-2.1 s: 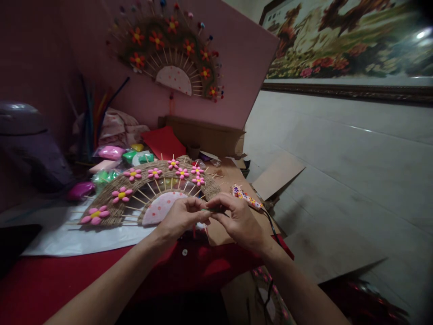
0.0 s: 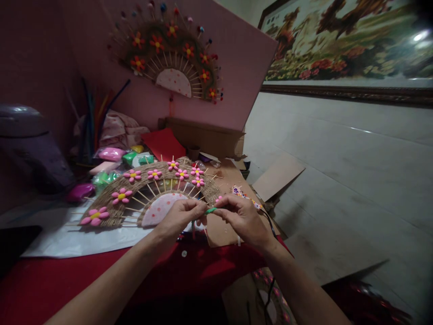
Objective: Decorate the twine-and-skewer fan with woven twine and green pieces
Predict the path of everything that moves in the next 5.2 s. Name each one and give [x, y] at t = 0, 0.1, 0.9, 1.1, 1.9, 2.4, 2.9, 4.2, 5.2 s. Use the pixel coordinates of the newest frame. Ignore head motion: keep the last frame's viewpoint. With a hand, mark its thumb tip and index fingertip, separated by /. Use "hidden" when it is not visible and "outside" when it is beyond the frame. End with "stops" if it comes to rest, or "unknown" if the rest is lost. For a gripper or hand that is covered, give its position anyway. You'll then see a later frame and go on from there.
left hand: [211, 207]/[207, 220] [213, 213]/[210, 215] [211, 209]/[210, 217] [210, 206]/[210, 217] [208, 202]/[208, 215] [208, 204]/[209, 218] [202, 196]/[214, 208] [212, 209]/[209, 217] [211, 203]/[213, 214]
right hand: [214, 209]/[213, 209] [214, 210]/[212, 212] [214, 201]/[212, 210] [212, 205]/[211, 201] [209, 206]/[203, 195] [210, 198]/[204, 200] [213, 195]/[207, 198] [214, 192]/[210, 195] [213, 193]/[207, 199]

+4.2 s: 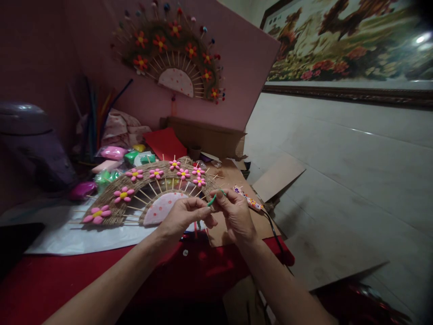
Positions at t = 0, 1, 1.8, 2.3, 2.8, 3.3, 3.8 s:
left hand: [214, 208]/[211, 216] [213, 202]/[215, 213] [213, 204]/[218, 213] [206, 197]/[214, 205] [214, 207]/[210, 213] [216, 207]/[214, 215] [209, 199]/[215, 209]

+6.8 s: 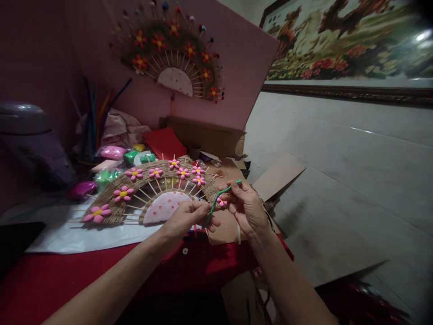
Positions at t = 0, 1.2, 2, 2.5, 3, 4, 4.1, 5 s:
green clay strip: [219, 194] [223, 191] [225, 185] [224, 186] [223, 186] [215, 187] stops
left hand: [213, 205]/[218, 211] [216, 218]/[214, 208] [205, 205]/[207, 203] [206, 207]/[207, 205] [206, 208]/[208, 207] [209, 216]/[214, 214] [209, 214]/[212, 212] [213, 209]/[218, 205]
right hand: [231, 183]/[230, 185] [235, 178]/[234, 181] [234, 174]/[233, 177] [231, 175]/[231, 178] [229, 176]/[228, 179] [221, 173]/[221, 177] [220, 172]/[219, 177] [222, 175]/[221, 177]

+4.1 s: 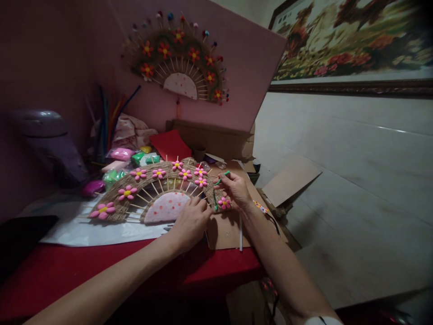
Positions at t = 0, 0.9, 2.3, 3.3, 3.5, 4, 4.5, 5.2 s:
green clay strip: [214, 188] [215, 187] [217, 188] [217, 189] [217, 189] [218, 189] [222, 190] [225, 189]
left hand: [208, 217]/[212, 214] [214, 212]/[219, 207] [214, 208]/[213, 207] [213, 211]/[223, 207] [213, 208]/[220, 204] [206, 202]/[213, 198] [209, 204]/[217, 198] [214, 199]/[221, 194]
right hand: [220, 174]/[220, 178] [223, 176]/[223, 179] [224, 176]/[223, 178] [225, 175]/[224, 178] [225, 175]/[225, 179] [228, 174]/[227, 178] [229, 175]/[230, 180] [227, 177]/[229, 183]

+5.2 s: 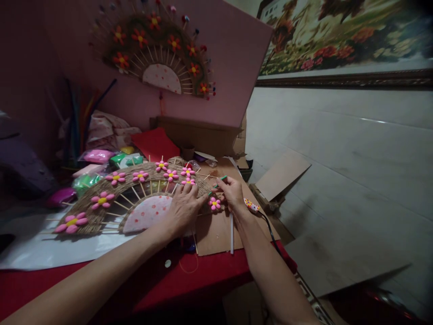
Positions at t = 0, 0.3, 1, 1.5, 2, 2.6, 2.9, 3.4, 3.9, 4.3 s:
green clay strip: [214, 190] [213, 189] [211, 189] [210, 189] [210, 189] [216, 177] [215, 180] [210, 176] [202, 179] [203, 180]
left hand: [202, 201]/[209, 196] [204, 202]/[210, 197] [203, 199]/[210, 193] [204, 200]/[210, 194] [204, 200]/[210, 195] [212, 175]/[215, 172] [215, 177]/[217, 176] [209, 173]/[215, 165] [198, 172]/[206, 167] [197, 173]/[203, 171]
right hand: [215, 177]/[218, 183] [215, 175]/[217, 182] [212, 176]/[213, 182] [209, 176]/[210, 181] [208, 177]/[209, 179] [224, 169]/[209, 178] [222, 169]/[209, 176] [223, 169]/[211, 171] [209, 184]/[206, 184] [214, 187]/[205, 184]

